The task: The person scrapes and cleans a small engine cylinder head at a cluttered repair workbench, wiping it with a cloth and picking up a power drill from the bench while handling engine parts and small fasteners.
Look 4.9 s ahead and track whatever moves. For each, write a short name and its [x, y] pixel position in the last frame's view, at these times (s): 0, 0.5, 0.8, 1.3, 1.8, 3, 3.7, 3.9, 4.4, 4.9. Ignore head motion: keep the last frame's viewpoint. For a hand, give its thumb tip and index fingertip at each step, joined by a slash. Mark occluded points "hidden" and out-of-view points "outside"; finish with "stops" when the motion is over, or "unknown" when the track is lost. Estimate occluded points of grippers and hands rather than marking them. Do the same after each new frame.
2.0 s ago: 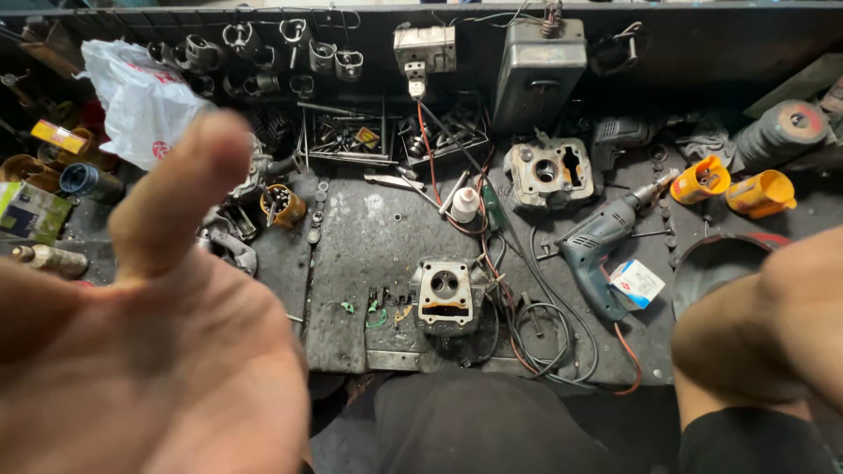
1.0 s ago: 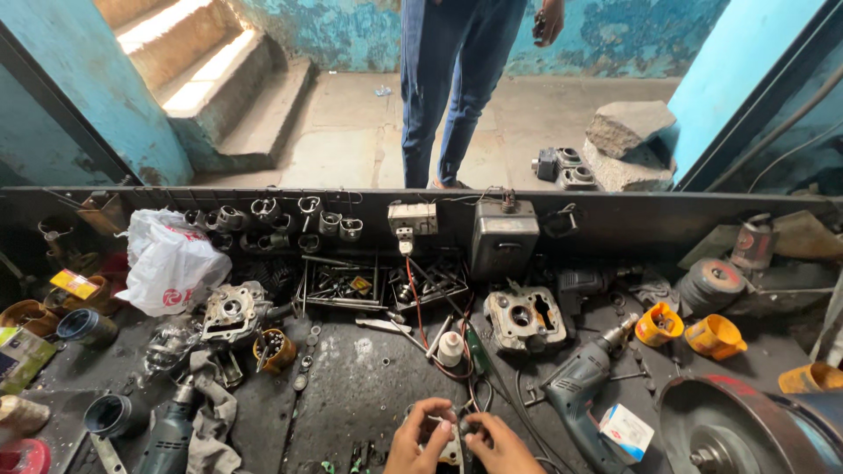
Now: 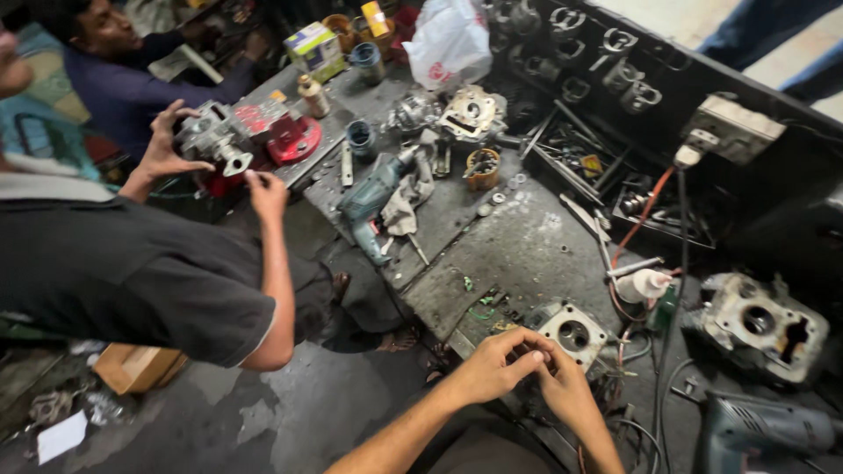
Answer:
white plastic bag with red print: [448, 42] [448, 42] [448, 42] [448, 42] [448, 42] [455, 56] outside outside outside hidden
left hand: [539, 356]/[547, 347] [509, 351]/[517, 340] [486, 343]/[484, 316] [473, 298]/[478, 310] [447, 124]/[435, 104] [473, 97]/[456, 70] outside outside outside unknown
right hand: [534, 359]/[530, 340] [506, 363]/[494, 355] [505, 373]/[496, 360] [520, 372]/[517, 363] [552, 379]/[584, 354] [543, 380]/[576, 358] [542, 376]/[574, 354] [543, 375]/[573, 353] [542, 371]/[572, 351] [551, 379]/[587, 358]

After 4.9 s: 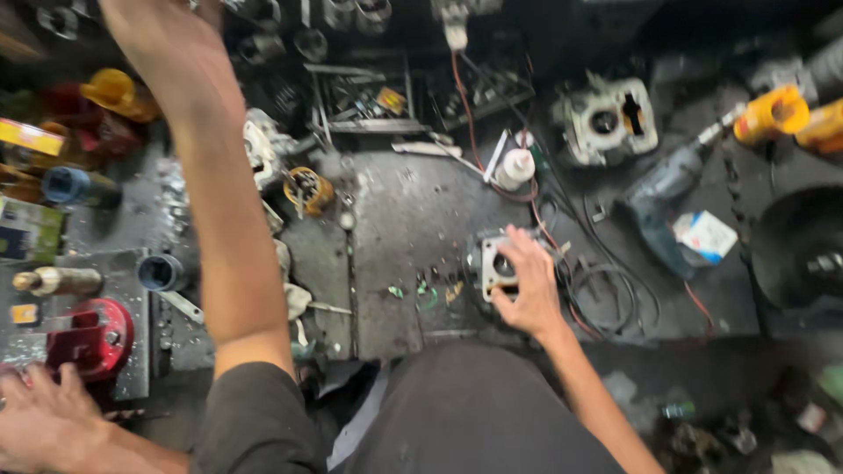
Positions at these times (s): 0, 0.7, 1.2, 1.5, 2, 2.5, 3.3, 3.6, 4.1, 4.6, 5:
small engine cylinder head with orange-stained slot: [501, 267] [513, 277] [473, 284] [450, 305] [442, 307] [455, 302] [457, 302] stops
right hand: [501, 289]/[509, 250] [555, 285]/[556, 268] [496, 264]/[492, 237] [507, 281]/[496, 266] [557, 270]/[547, 269] [520, 251]/[510, 250] [462, 271]/[456, 269] [474, 272]/[466, 271] [473, 268]/[466, 268] [473, 273]/[469, 264] [470, 266]/[463, 257]

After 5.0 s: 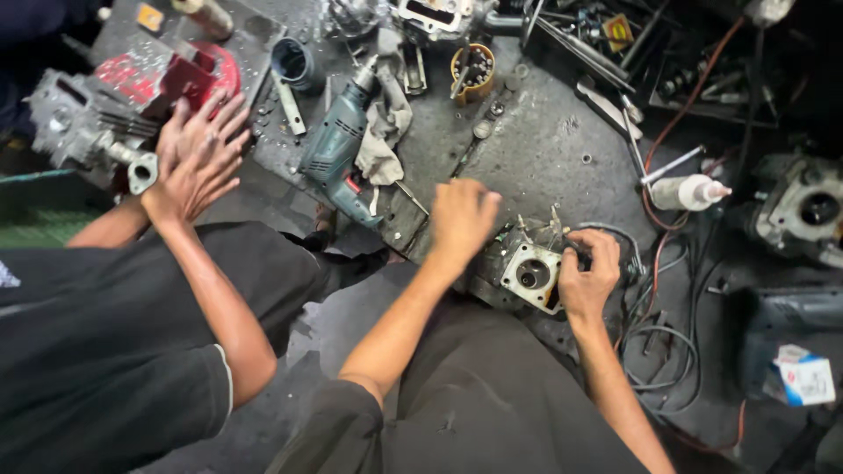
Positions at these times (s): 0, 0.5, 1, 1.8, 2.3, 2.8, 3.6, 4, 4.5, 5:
small engine cylinder head with orange-stained slot: [537, 274] [535, 276] [549, 277] [558, 290] [562, 287] [562, 286] [556, 282] [558, 284] [563, 286] [574, 294]
small hand scraper: hidden hidden hidden hidden hidden hidden hidden outside outside [667, 348]
long thin flat metal blade: hidden hidden [466, 149] [477, 165] stops
left hand: [493, 198]/[478, 190] [412, 169]/[386, 157] [463, 178]/[447, 144] [563, 217]/[568, 209] [566, 216]/[574, 209] [561, 209]/[565, 201] [555, 208]/[561, 201] [557, 208]/[563, 201] [564, 205]/[569, 198] [542, 224]/[547, 208]
right hand: [571, 250]/[573, 238] [563, 248]/[562, 240] [561, 250]/[562, 241] [590, 292]/[588, 276] [613, 298]/[611, 288] [605, 288]/[600, 275] outside outside outside [687, 343]/[655, 324]

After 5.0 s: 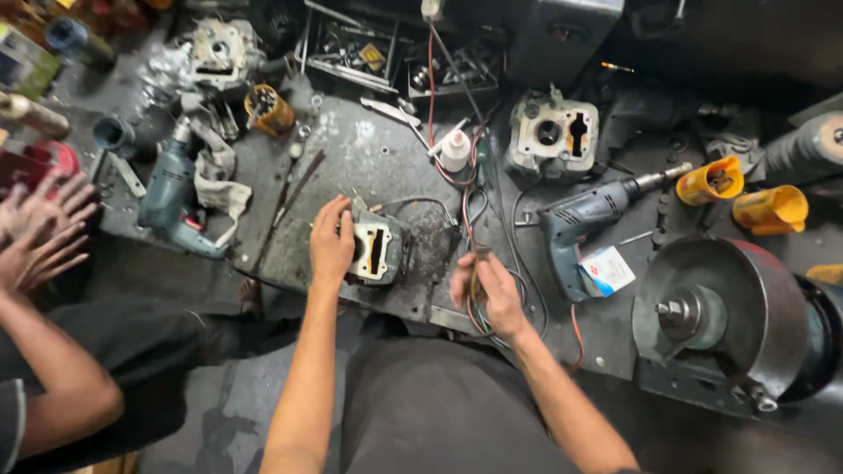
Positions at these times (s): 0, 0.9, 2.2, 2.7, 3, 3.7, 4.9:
small engine cylinder head with orange-stained slot: [374, 250] [353, 245] stops
dirty grey cloth rag: [220, 178] [226, 180] [388, 189] [421, 219] [419, 197] [440, 234] [372, 130]
small hand scraper: [474, 276] [405, 264] [411, 237] [429, 249] [415, 263] [440, 279] [428, 254]
left hand: [348, 208]/[349, 194] [227, 168]/[214, 170] [375, 176]/[367, 158] [419, 209]/[411, 182] [402, 192]/[395, 162] [436, 221]/[429, 198] [356, 113]/[338, 81]
right hand: [483, 265]/[461, 261] [405, 258]/[395, 250] [415, 247]/[417, 243] [436, 227]/[418, 232] [427, 244]/[416, 276] [460, 241]/[448, 283] [435, 251]/[411, 261]

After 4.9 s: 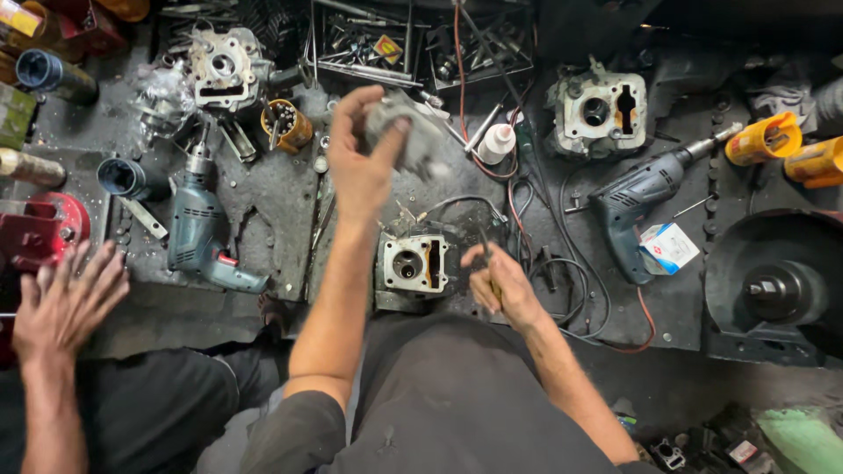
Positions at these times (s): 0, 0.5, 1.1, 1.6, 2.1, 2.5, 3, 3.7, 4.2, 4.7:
small engine cylinder head with orange-stained slot: [415, 263] [415, 263] [445, 262] [471, 264] [481, 267] [483, 272] [475, 271] stops
dirty grey cloth rag: [406, 134] [363, 144] stops
small hand scraper: [489, 261] [487, 253] [493, 254] [490, 282] [495, 260] [499, 251] [498, 250] [505, 261] stops
left hand: [403, 125]/[379, 91] [386, 223]/[369, 226] [434, 256]/[409, 264] [453, 236]/[439, 260] [467, 236]/[454, 212] [466, 230]/[463, 216] [457, 220]/[455, 211] [470, 221]/[467, 216] [477, 224]/[470, 214] [478, 225]/[468, 211]
right hand: [498, 258]/[470, 269] [479, 260]/[473, 251] [488, 258]/[494, 247] [486, 281]/[494, 277] [494, 270]/[501, 269] [495, 263]/[500, 261] [495, 248]/[503, 245] [504, 268]/[508, 263] stops

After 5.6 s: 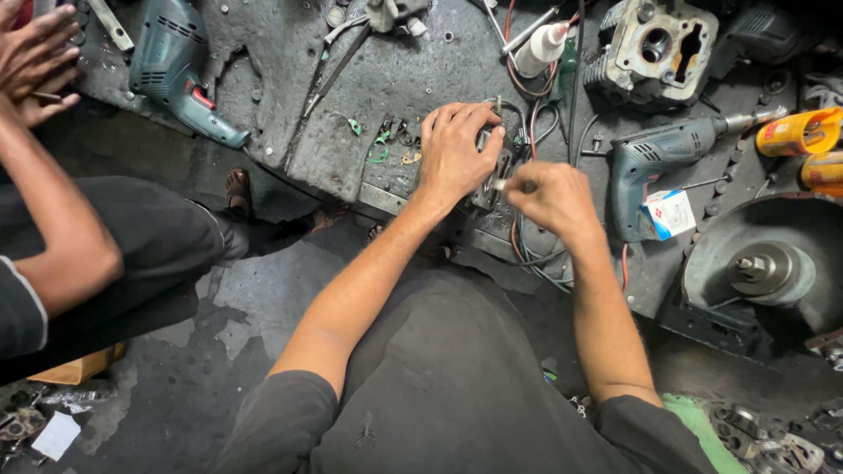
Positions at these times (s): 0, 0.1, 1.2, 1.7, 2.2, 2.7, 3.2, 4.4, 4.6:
right hand: [515, 185]/[517, 179] [510, 195]/[511, 189] [509, 185]/[513, 177] [507, 179]/[510, 173] [499, 192]/[500, 186] [500, 183]/[502, 178] [500, 178]/[507, 176] [505, 191]/[511, 184] [501, 197]/[508, 192]

